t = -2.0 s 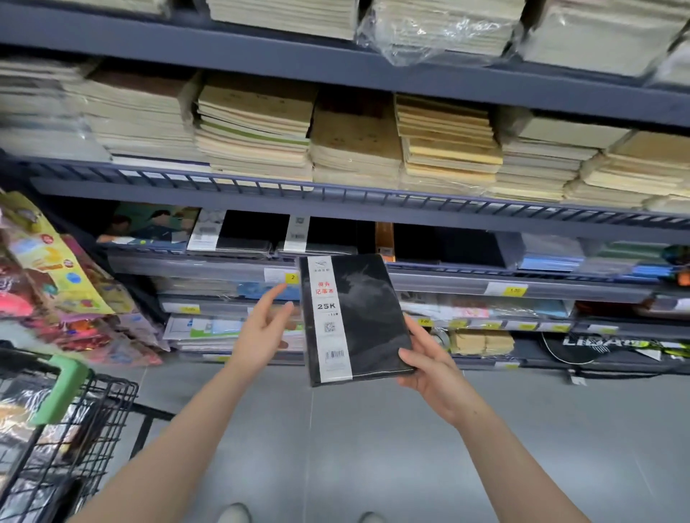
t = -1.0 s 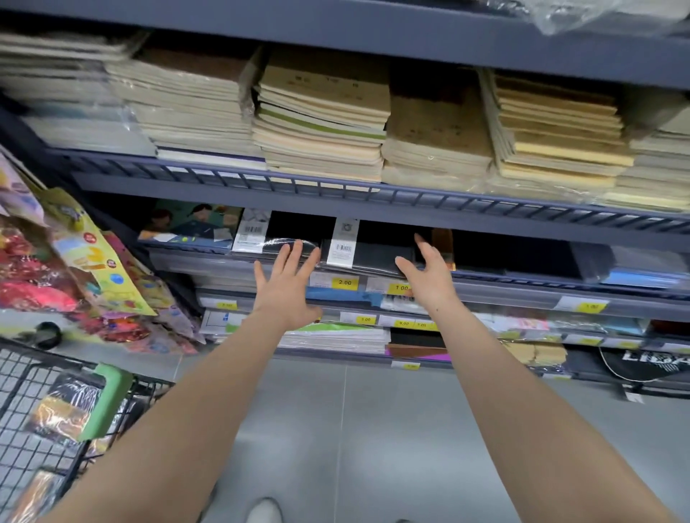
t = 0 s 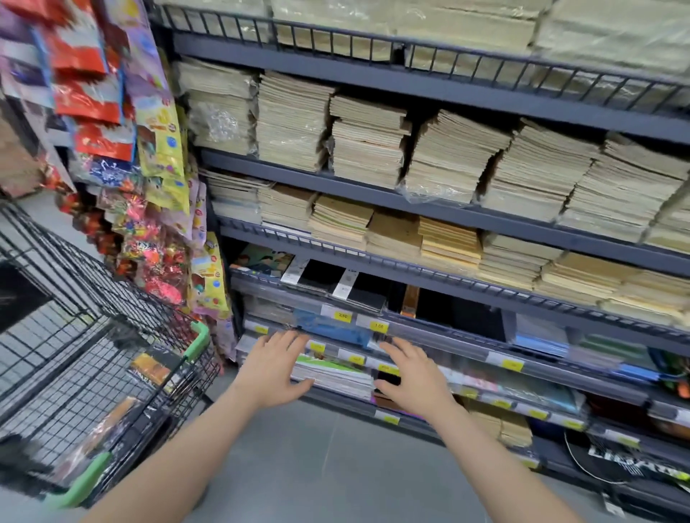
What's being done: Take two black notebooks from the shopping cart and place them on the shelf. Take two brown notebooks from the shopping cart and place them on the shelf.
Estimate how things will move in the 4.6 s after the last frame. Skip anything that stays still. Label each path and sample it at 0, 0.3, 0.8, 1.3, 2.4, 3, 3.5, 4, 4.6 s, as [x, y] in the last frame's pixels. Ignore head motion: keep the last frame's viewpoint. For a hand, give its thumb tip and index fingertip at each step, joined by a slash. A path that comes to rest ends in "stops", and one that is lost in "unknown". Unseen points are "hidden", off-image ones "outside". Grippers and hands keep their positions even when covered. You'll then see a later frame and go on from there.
large dark notebook with orange-brown band: [108, 440] [108, 440] [108, 440] [108, 440] [108, 440] [112, 438] [105, 383] [83, 366] [51, 330]
small dark notebook with orange band: [158, 369] [158, 369] [158, 369] [158, 369] [158, 369] [158, 369] [158, 369] [159, 364] [112, 344]
left hand: [310, 385]/[304, 348] [243, 405]/[245, 349] outside/[30, 445] outside [33, 366]/[55, 343] [80, 443]/[111, 404] [78, 380]/[100, 355] [62, 364]/[74, 342] [27, 325]/[49, 301]
right hand: [375, 375]/[379, 336] [320, 406]/[334, 356] [130, 496]/[162, 431] [43, 449]/[72, 402] [78, 381]/[111, 364] [98, 440]/[129, 435] [96, 395]/[115, 388] [155, 375]/[179, 379] [119, 360]/[120, 358]

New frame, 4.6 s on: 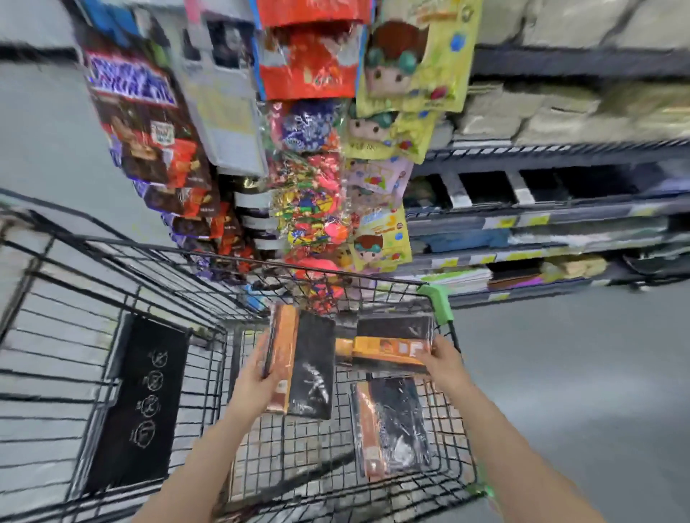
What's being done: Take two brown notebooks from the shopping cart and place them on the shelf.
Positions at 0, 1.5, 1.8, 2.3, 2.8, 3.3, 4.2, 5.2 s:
large dark notebook with orange-brown band: [300, 361] [675, 312] [657, 262] [644, 219] [632, 209] [595, 204] [583, 203] [603, 188]
small dark notebook with orange band: [392, 342] outside outside outside outside [659, 182] [636, 179] [633, 182]
left hand: [286, 369]/[271, 333] [661, 311]/[647, 269] [650, 257]/[634, 227] [635, 218]/[621, 189] [629, 208]/[604, 190] [588, 204]/[576, 185] [577, 206]/[560, 190] [578, 184]/[557, 176]
right hand: [416, 353]/[417, 350] outside outside outside outside [654, 193]/[645, 197] [623, 196]/[613, 191] [624, 199]/[617, 189]

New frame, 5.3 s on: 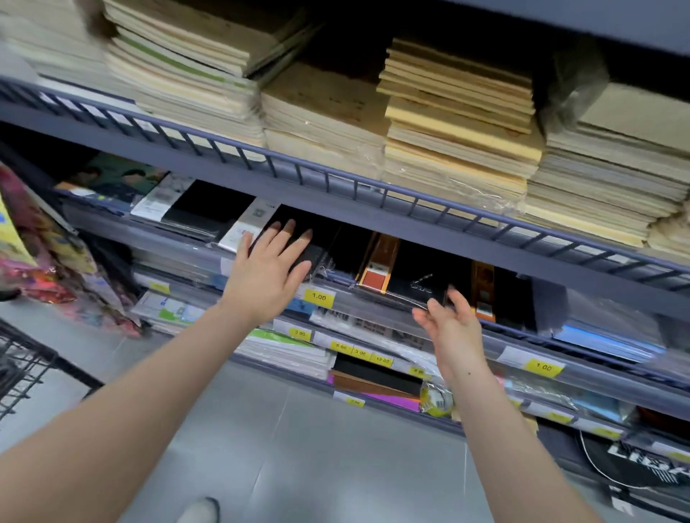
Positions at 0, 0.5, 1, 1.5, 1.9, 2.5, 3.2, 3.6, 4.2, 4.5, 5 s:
left hand: [307, 259]/[307, 236] [306, 260]/[306, 234] [319, 256]/[311, 224] [379, 176]/[370, 79] unknown
right hand: [430, 300]/[447, 285] [426, 286]/[439, 273] [422, 300]/[442, 278] [530, 231]/[544, 145] outside unknown

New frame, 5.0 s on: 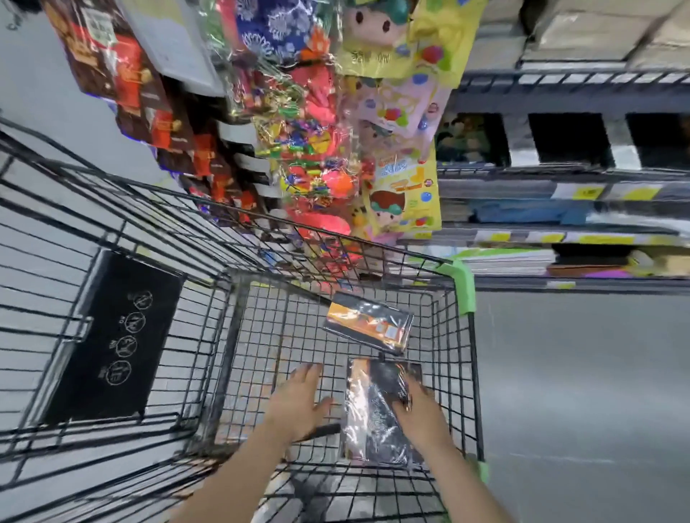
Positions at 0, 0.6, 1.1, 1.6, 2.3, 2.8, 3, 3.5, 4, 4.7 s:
large dark notebook with orange-brown band: [383, 410] [378, 398] [322, 330] [295, 341] [257, 358] [265, 440] [315, 486] [648, 478] outside outside
small dark notebook with orange band: [369, 321] [369, 321] [380, 322] [367, 323] [372, 334] [457, 423] [529, 449] outside outside outside
left hand: [334, 392]/[321, 357] [352, 410]/[346, 361] [301, 346]/[289, 306] [279, 357]/[262, 324] [233, 385]/[218, 329] [231, 449]/[209, 365] [273, 496]/[258, 389] [593, 490]/[583, 393] outside outside
right hand: [391, 398]/[400, 364] [389, 403]/[410, 370] [369, 338]/[381, 307] [386, 334]/[400, 308] [395, 361]/[401, 339] [502, 509]/[512, 474] outside/[582, 508] outside outside outside

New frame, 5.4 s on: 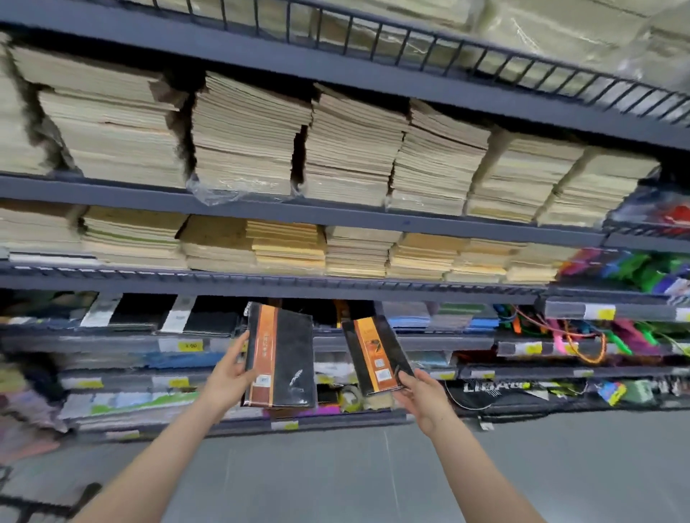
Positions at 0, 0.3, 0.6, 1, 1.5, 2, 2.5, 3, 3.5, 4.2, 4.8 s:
large dark notebook with orange-brown band: [280, 356] [283, 340] [278, 334] [278, 333] [279, 335] [281, 333] [294, 331] [293, 308] stops
small dark notebook with orange band: [378, 354] [365, 328] [350, 313] [350, 315] [350, 308] stops
left hand: [262, 370]/[253, 331] [266, 353]/[255, 321] [263, 346]/[252, 317] [262, 345]/[251, 317] [263, 349]/[254, 320] [265, 346]/[256, 318] [274, 344]/[259, 325] [246, 349]/[230, 306] [246, 350]/[231, 305] [267, 319]/[251, 277] [206, 307]/[201, 231]
right hand: [398, 377]/[405, 369] [380, 349]/[387, 347] [358, 321]/[366, 321] [359, 335]/[372, 321] [347, 338]/[341, 325] [341, 335]/[339, 319] [324, 355]/[323, 337] [311, 316]/[317, 309] [313, 318]/[317, 307] [327, 317]/[331, 280] [283, 304]/[306, 239]

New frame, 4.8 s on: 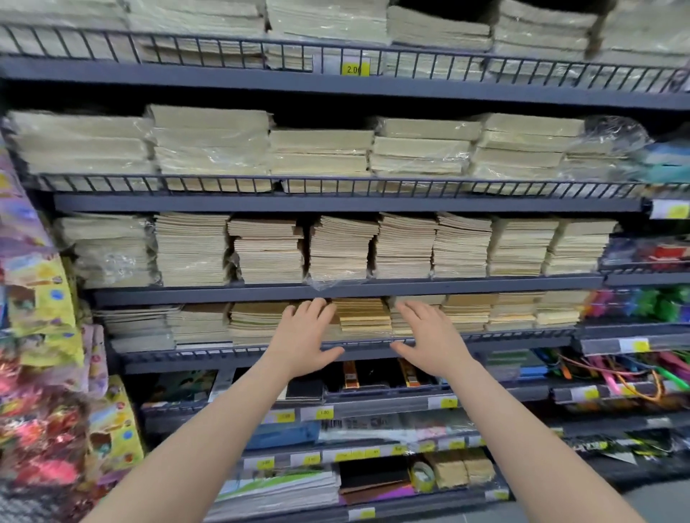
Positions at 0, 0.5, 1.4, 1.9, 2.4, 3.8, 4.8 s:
left hand: [345, 343]/[335, 300] [296, 448]/[281, 384] outside outside outside outside outside
right hand: [390, 337]/[395, 297] [384, 443]/[390, 385] outside outside outside outside outside

